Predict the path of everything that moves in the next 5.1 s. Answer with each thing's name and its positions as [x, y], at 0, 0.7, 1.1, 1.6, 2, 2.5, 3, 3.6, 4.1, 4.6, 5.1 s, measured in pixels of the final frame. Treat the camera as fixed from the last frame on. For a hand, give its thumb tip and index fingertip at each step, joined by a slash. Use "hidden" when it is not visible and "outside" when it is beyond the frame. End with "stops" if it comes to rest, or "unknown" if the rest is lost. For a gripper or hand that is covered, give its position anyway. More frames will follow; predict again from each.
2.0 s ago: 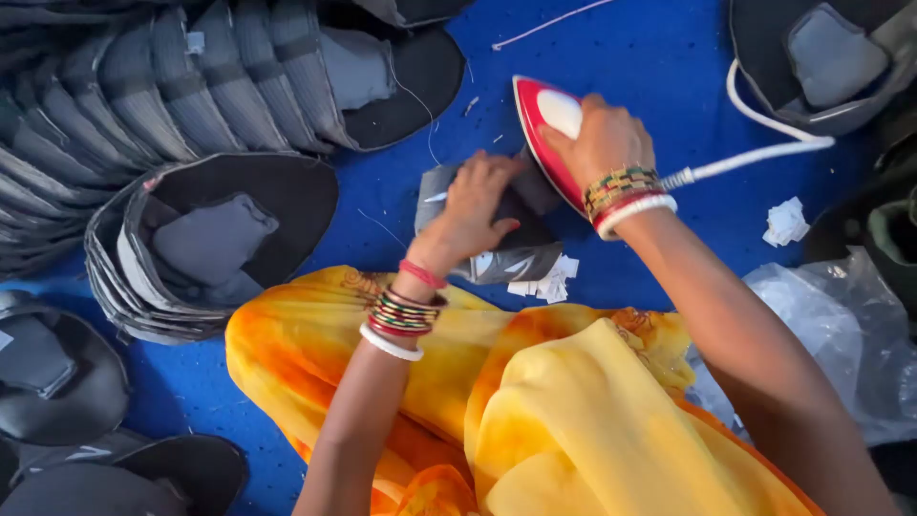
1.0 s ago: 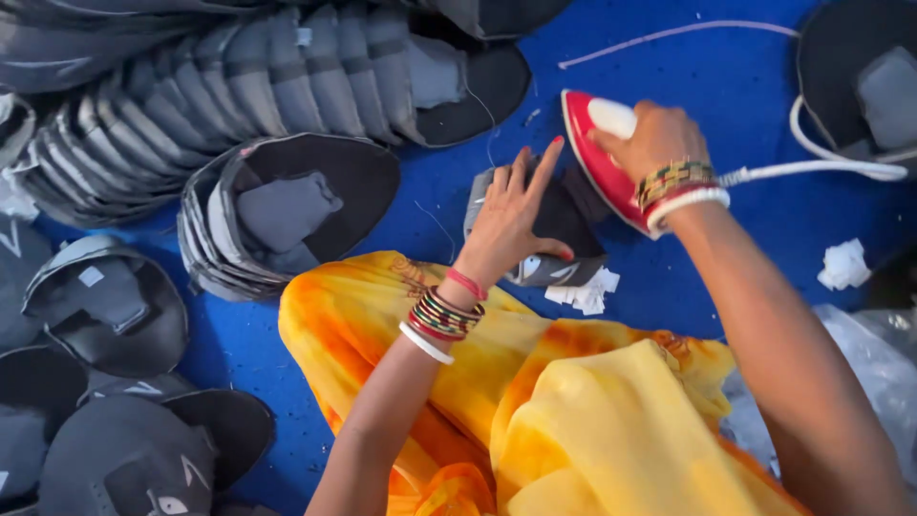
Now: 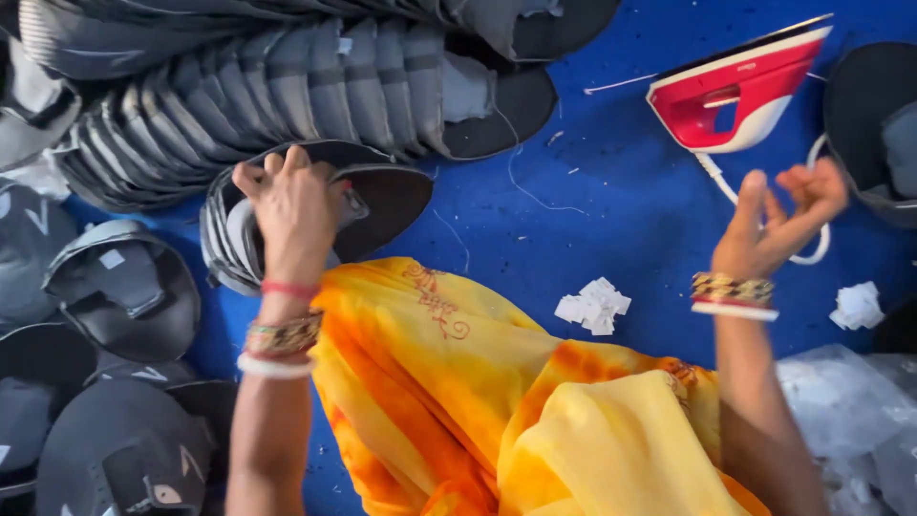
red and white electric iron: [738, 93] [738, 93] [738, 93] [738, 93] [738, 93] [738, 93] [738, 93] [738, 93] [654, 169] [643, 171] [612, 179]
grey and black shoe upper: [341, 212] [515, 210] [588, 210] [573, 215] [572, 214] [567, 214] [566, 220] [557, 221] [550, 223] [555, 232] [549, 231]
small white label: hidden hidden hidden hidden [895, 317] [900, 319] [644, 191] [617, 189] [617, 189] [617, 189] [608, 189]
left hand: [338, 192]/[321, 164] [618, 212]/[608, 104] [606, 240]/[621, 202] [589, 248]/[604, 217] [589, 248]/[603, 217] [587, 245]/[599, 214] [591, 255]/[605, 189] [587, 250]/[605, 183] [587, 251]/[601, 191] [572, 252]/[579, 224] [574, 254]/[577, 212]
right hand: [739, 176]/[805, 167] [500, 242]/[502, 194] [799, 279]/[806, 249] [898, 327]/[909, 320] [884, 326]/[906, 317] [892, 335]/[910, 328] [644, 201]/[645, 196] [676, 165]/[732, 156] [636, 159]/[689, 153] [624, 148]/[662, 139] [601, 165]/[642, 158]

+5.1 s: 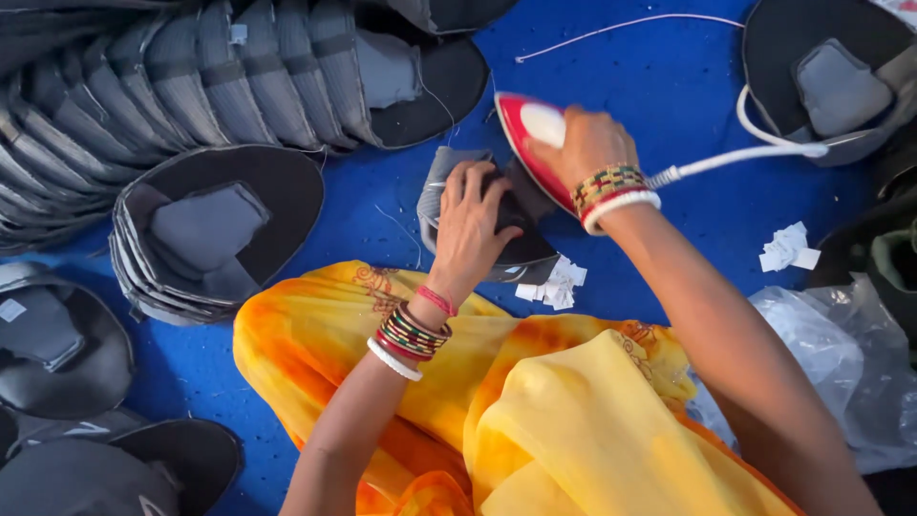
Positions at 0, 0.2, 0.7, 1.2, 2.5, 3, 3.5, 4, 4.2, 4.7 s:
red and white electric iron: [545, 151] [557, 182] [605, 50] [669, 91] [658, 84] stops
grey and black shoe upper: [218, 225] [218, 225] [218, 225] [218, 225] [482, 195] [471, 196] [469, 199] stops
small white label: hidden hidden hidden hidden hidden [588, 266] [595, 279] [541, 163] [535, 160] [536, 152]
left hand: [516, 235]/[512, 191] [522, 233]/[502, 161] [485, 202]/[449, 132] [160, 214]/[82, 174] [524, 207]/[526, 172] [520, 215]/[533, 183] [520, 215]/[527, 187] [521, 218]/[520, 179] [522, 219]/[520, 179] [532, 218]/[525, 159]
right hand: [530, 137]/[571, 125] [545, 177]/[583, 161] [590, 42]/[625, 25] [644, 131]/[676, 101] [572, 180]/[565, 140] [582, 279]/[587, 267] [609, 280]/[608, 272] [551, 172]/[547, 171] [542, 152]/[538, 151] [542, 145]/[545, 134]

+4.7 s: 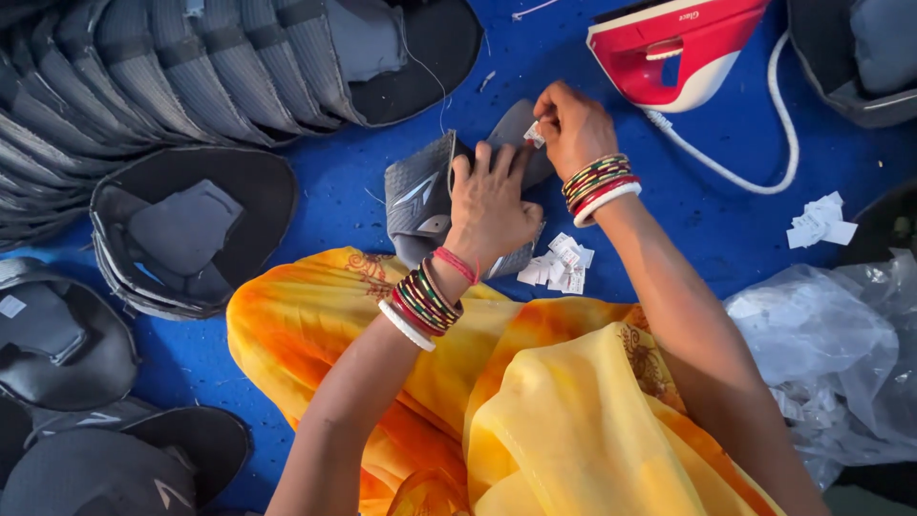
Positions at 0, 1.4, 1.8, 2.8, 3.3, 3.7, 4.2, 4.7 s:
red and white electric iron: [673, 54] [542, 155] [532, 133] [681, 96] [692, 81] stops
grey and black shoe upper: [466, 191] [460, 217] [459, 215] hidden hidden hidden hidden hidden
grey and black shoe upper: [193, 225] [193, 225] [193, 225] [193, 225] [220, 230] [407, 144] [458, 220] [500, 191]
left hand: [530, 206]/[522, 143] [506, 226]/[506, 200] [505, 223]/[499, 197] [2, 355]/outside [221, 186]/[200, 175] [344, 161]/[328, 142] [511, 188]/[516, 105] [523, 193]/[540, 155]
right hand: [540, 126]/[544, 113] [518, 150]/[563, 132] [514, 127]/[558, 110] [666, 133]/[690, 106] [659, 147]/[725, 110] [494, 227]/[510, 183] [474, 211]/[461, 168] [599, 262]/[601, 256]

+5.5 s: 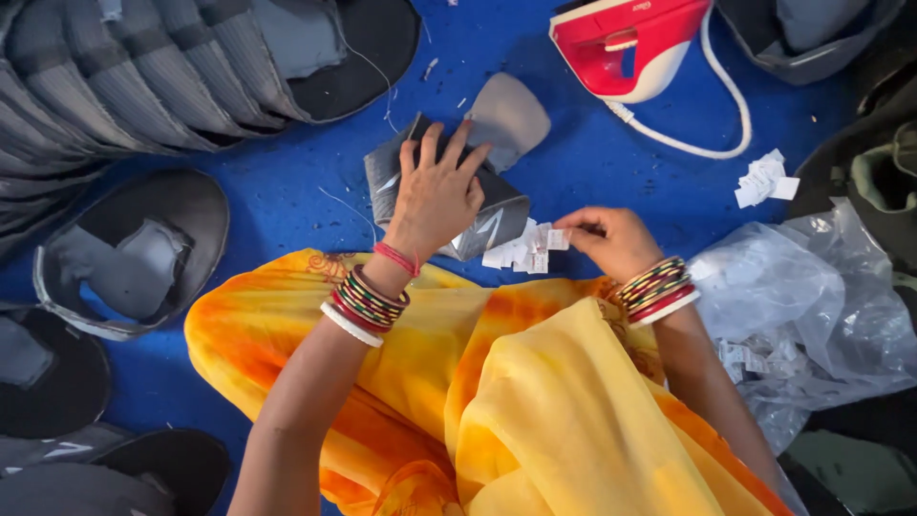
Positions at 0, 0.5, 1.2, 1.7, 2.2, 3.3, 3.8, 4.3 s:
red and white electric iron: [628, 46] [628, 46] [622, 37] [542, 104] [502, 128] [509, 141] [598, 18] [628, 69]
grey and black shoe upper: [456, 175] [445, 183] [444, 181] [449, 185] [447, 201] [447, 209] outside hidden
grey and black shoe upper: [132, 254] [132, 254] [132, 254] [132, 254] [132, 254] [132, 254] [139, 265] [144, 273]
small white label: [557, 238] [502, 120] [504, 119] [504, 119] hidden hidden hidden hidden
left hand: [474, 183]/[485, 144] [477, 199]/[488, 131] [482, 199]/[497, 123] [482, 200]/[486, 131] [467, 224]/[412, 123] [466, 224]/[411, 130] [34, 367]/outside [191, 238]/[123, 184]
right hand: [567, 232]/[558, 227] [509, 110]/[512, 96] [600, 77]/[646, 57] [515, 99]/[563, 84] [489, 108]/[535, 94] [491, 119]/[540, 108] [616, 23]/[622, 15] [633, 110]/[657, 86]

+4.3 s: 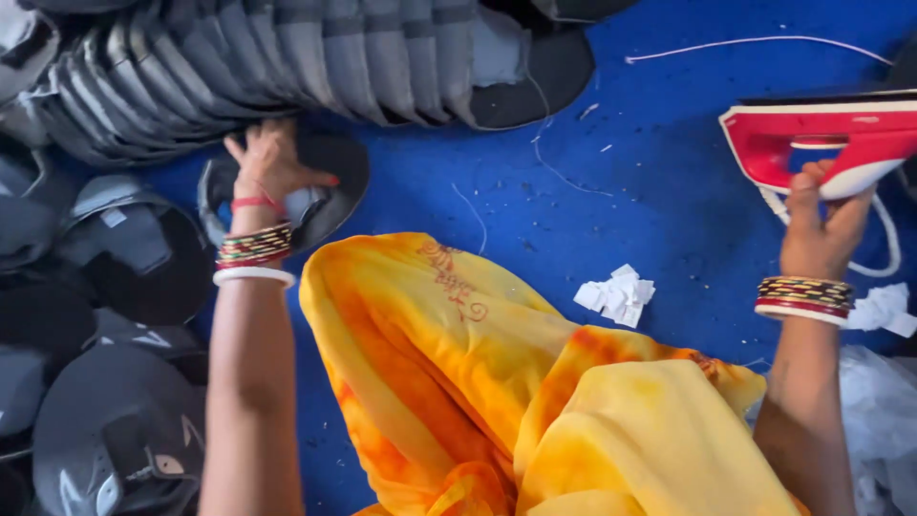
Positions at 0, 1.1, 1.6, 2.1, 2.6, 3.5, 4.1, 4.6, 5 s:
red and white electric iron: [817, 146] [860, 143] [860, 143] [860, 143] [860, 143] [805, 118] [689, 149] [653, 157] [661, 193]
grey and black shoe upper: [287, 193] [589, 216] [610, 206] [601, 206] [593, 209] [574, 219] [577, 218] [564, 226] [568, 230]
small white label: hidden hidden hidden [850, 449] [652, 165] [646, 173] [646, 173] [640, 176] [634, 179]
left hand: [333, 176]/[301, 113] [607, 203]/[630, 151] [610, 235]/[639, 203] [607, 235]/[629, 202] [614, 244]/[630, 182] [615, 245]/[634, 172] [607, 246]/[620, 192] [608, 247]/[613, 198] [613, 244]/[614, 203]
right hand: [797, 187]/[829, 171] [603, 200]/[613, 153] [816, 461]/[823, 456] [848, 448]/[855, 443] [654, 170]/[660, 163] [776, 120]/[823, 110] [654, 139]/[703, 133] [623, 152]/[668, 148] [634, 184]/[682, 181]

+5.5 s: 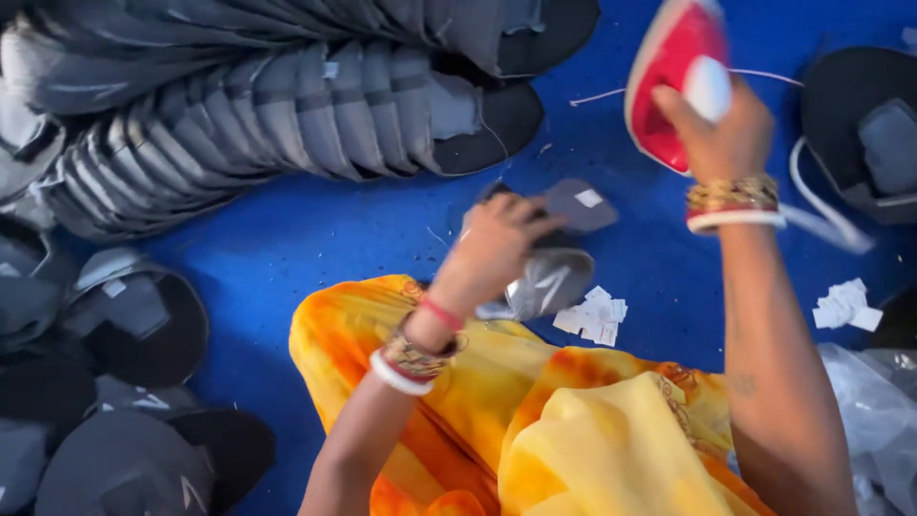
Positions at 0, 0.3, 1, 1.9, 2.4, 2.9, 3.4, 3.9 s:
red and white electric iron: [681, 86] [728, 140] stops
grey and black shoe upper: [537, 251] [40, 237] hidden hidden hidden hidden hidden hidden
grey and black shoe upper: [480, 118] [480, 118] [442, 151] [440, 205] [553, 230] [565, 219] [567, 221] [558, 223]
small white label: hidden hidden hidden hidden hidden hidden [827, 455] [670, 278]
left hand: [521, 255]/[551, 216] [37, 353]/[9, 283] [404, 180]/[398, 181] [394, 163]/[389, 142] [578, 237]/[569, 185] [596, 238]/[608, 206] [598, 238]/[609, 206] [593, 242]/[599, 208]
right hand: [656, 100]/[692, 85] [720, 148]/[743, 129] [710, 232]/[750, 222] [519, 261]/[526, 238] [591, 197]/[605, 179] [825, 452]/[834, 456] [830, 463]/[840, 460] [690, 280]/[678, 268]

